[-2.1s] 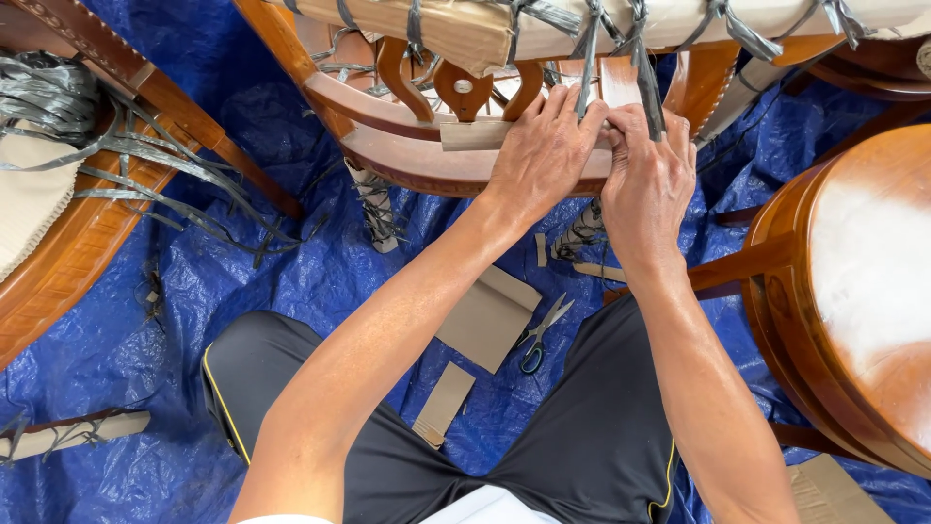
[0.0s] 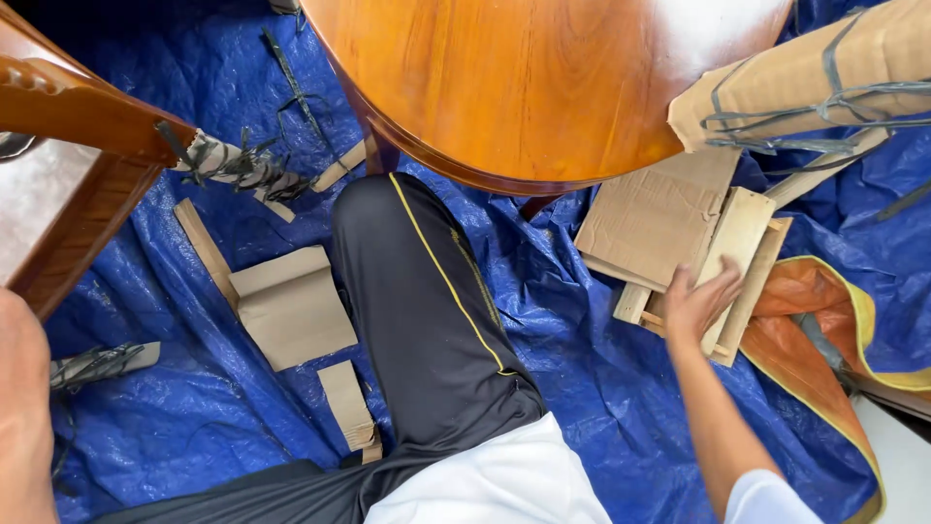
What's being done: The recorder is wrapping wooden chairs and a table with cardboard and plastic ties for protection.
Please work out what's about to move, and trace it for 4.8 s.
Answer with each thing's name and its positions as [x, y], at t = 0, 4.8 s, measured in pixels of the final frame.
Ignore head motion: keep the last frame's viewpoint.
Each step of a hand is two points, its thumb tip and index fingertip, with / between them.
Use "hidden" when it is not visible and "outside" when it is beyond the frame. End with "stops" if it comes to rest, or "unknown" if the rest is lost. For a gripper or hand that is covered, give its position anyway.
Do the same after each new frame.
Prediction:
small pale wooden stool: [720, 274] [314, 467]

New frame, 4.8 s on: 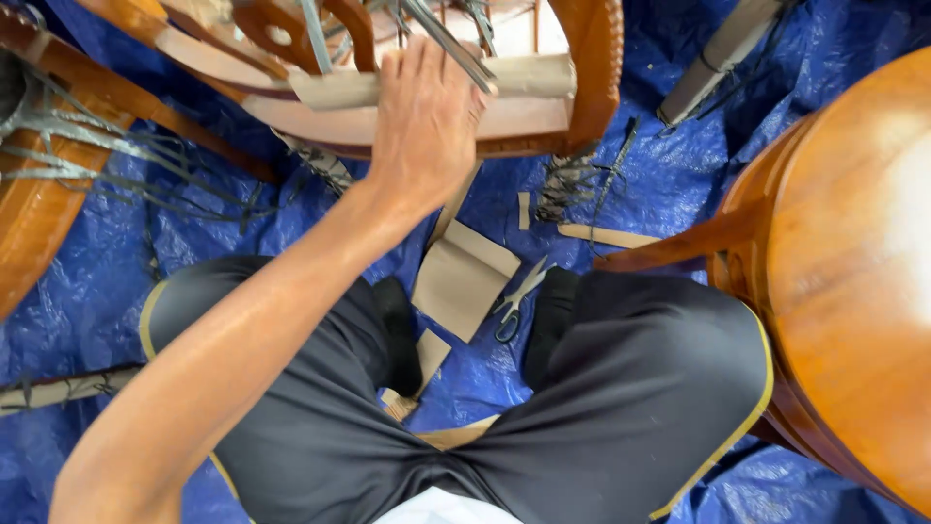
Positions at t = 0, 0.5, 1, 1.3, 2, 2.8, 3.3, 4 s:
folded cardboard strip: [473, 80] [513, 85] [407, 83] [415, 59] [457, 58] [509, 56] [511, 63] [392, 99]
grey plastic tie: hidden hidden hidden hidden hidden [585, 175] [504, 234] [492, 259]
left hand: [489, 91]/[474, 57] [507, 101]/[499, 63] [531, 70]/[513, 42] [520, 40]/[524, 2] [486, 87]/[489, 98] [510, 65]/[517, 35] [505, 73]/[511, 45] [515, 107]/[506, 76]

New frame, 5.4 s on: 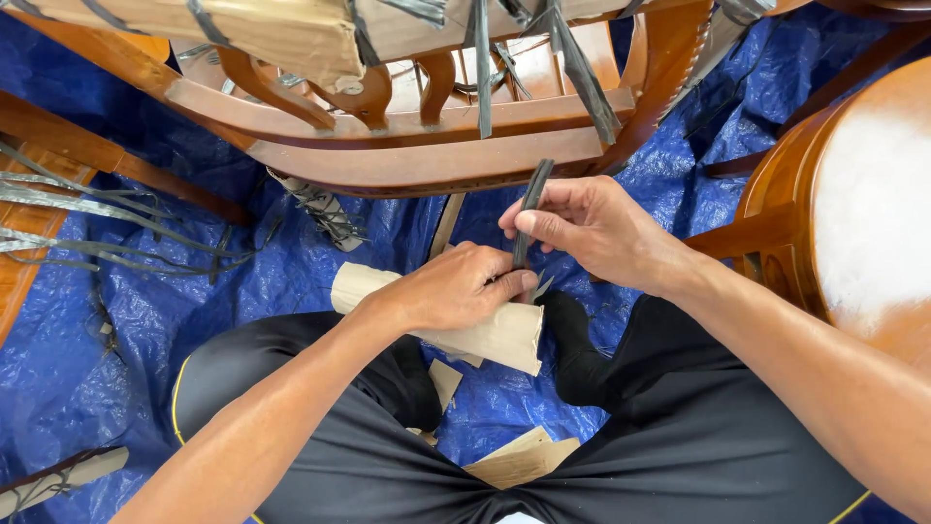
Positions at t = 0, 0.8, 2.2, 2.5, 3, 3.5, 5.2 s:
folded cardboard strip: [444, 323] [495, 267] [494, 273] [502, 280] [477, 259] [172, 315] [299, 201]
grey plastic tie: [527, 226] [530, 194] [541, 208] [541, 209] [469, 166] [265, 253] hidden
long grey plastic strip: hidden hidden hidden hidden [623, 182] outside hidden
left hand: [534, 279]/[516, 300] [530, 207]/[518, 205] [531, 209]/[528, 198] [532, 208]/[527, 203] [481, 186]/[478, 189] [116, 221]/[124, 226] [370, 157]/[362, 159]
right hand: [525, 217]/[505, 224] [539, 208]/[545, 204] [545, 208]/[551, 203] [547, 208]/[558, 209] [667, 127]/[664, 130] outside unknown

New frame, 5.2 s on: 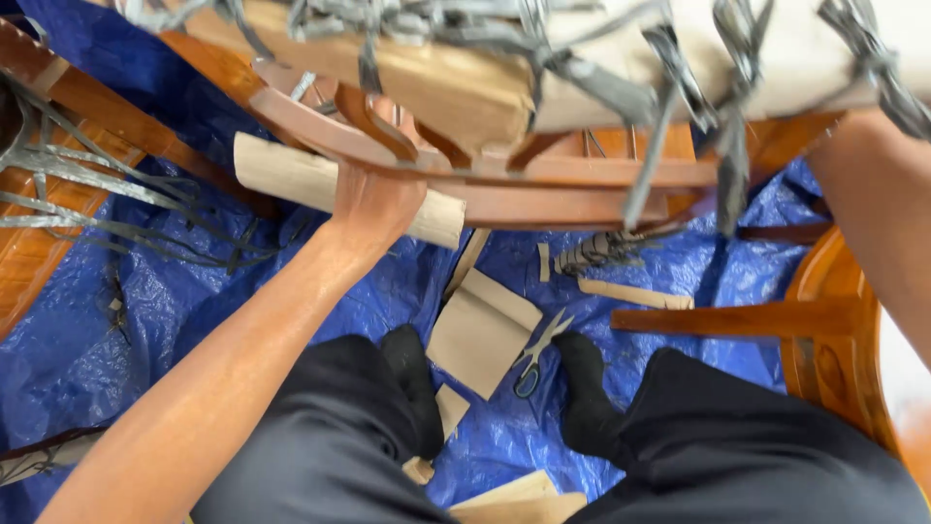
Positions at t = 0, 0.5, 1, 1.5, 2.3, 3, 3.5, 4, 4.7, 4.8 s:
folded cardboard strip: [337, 186] [328, 230] [400, 387] [454, 405] [442, 348] [523, 184] [530, 148] [569, 124] [576, 121] [578, 124]
grey plastic tie: hidden hidden [465, 326] [488, 286] [539, 259] [562, 281] [578, 232] [595, 182] [595, 194] [595, 199]
short dark grey plastic strip: hidden hidden hidden hidden hidden [507, 368] [515, 348] [522, 343] stops
left hand: [418, 150]/[410, 151] [417, 189]/[415, 174] [484, 335]/[466, 335] [484, 312]/[499, 334] [451, 251]/[451, 269] [679, 175]/[657, 169] [632, 189]/[661, 158] [575, 187]/[569, 167] [592, 123]/[588, 105] [591, 124]/[587, 107]

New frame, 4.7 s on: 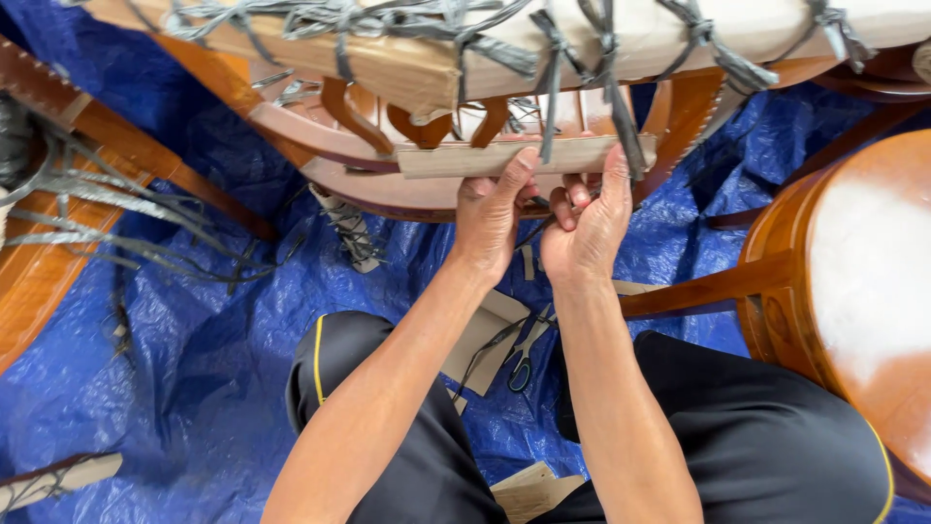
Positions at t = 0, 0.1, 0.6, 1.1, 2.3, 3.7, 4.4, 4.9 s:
folded cardboard strip: [516, 156] [519, 158] [516, 159] [490, 160] [486, 169] [481, 165] [477, 171] [473, 175]
grey plastic tie: [541, 215] [541, 219] hidden hidden [572, 236] [586, 198] [597, 181] [608, 167]
left hand: [527, 157]/[526, 142] [527, 157]/[526, 144] [574, 216]/[550, 220] [569, 171]/[587, 117] [604, 149]/[588, 145] [610, 139]/[599, 132] [601, 150]/[593, 138] [595, 170]/[612, 144]
right hand: [631, 150]/[601, 147] [624, 153]/[605, 149] [619, 141]/[589, 141] [624, 143]/[603, 145] [610, 177]/[587, 192] [620, 155]/[593, 178] [610, 172]/[594, 180] [635, 127]/[620, 133]

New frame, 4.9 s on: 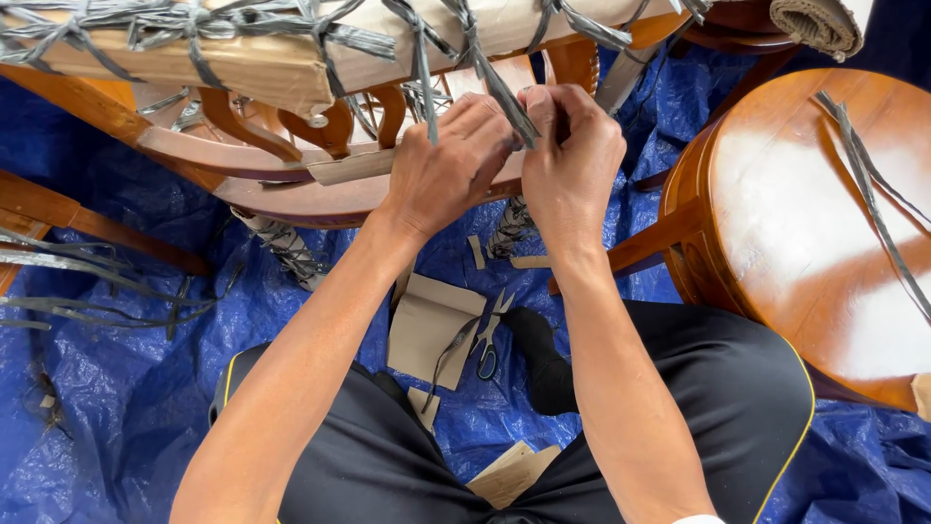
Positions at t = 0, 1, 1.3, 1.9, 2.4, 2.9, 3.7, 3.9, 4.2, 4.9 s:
folded cardboard strip: [396, 160] [408, 163] [406, 159] [402, 158] [407, 161] [406, 159] [432, 150] stops
grey plastic tie: [524, 134] [515, 130] [513, 135] [502, 155] [509, 140] [498, 148] [529, 159] [531, 162] [539, 146] [512, 141]
left hand: [513, 139]/[522, 111] [496, 121]/[485, 126] [499, 114]/[497, 112] [498, 109]/[491, 107] [491, 113]/[492, 97] [493, 106]/[498, 111] [511, 156]/[507, 150] [524, 177]/[527, 172] [530, 167]/[527, 159] [515, 145]/[510, 126]
right hand: [540, 92]/[529, 101] [508, 144]/[502, 135] [519, 161]/[505, 163] [519, 159]/[513, 122] [491, 135]/[492, 96] [499, 140]/[486, 134] [541, 187]/[542, 176] [549, 172]/[542, 158] [569, 126]/[553, 128] [537, 145]/[521, 136]

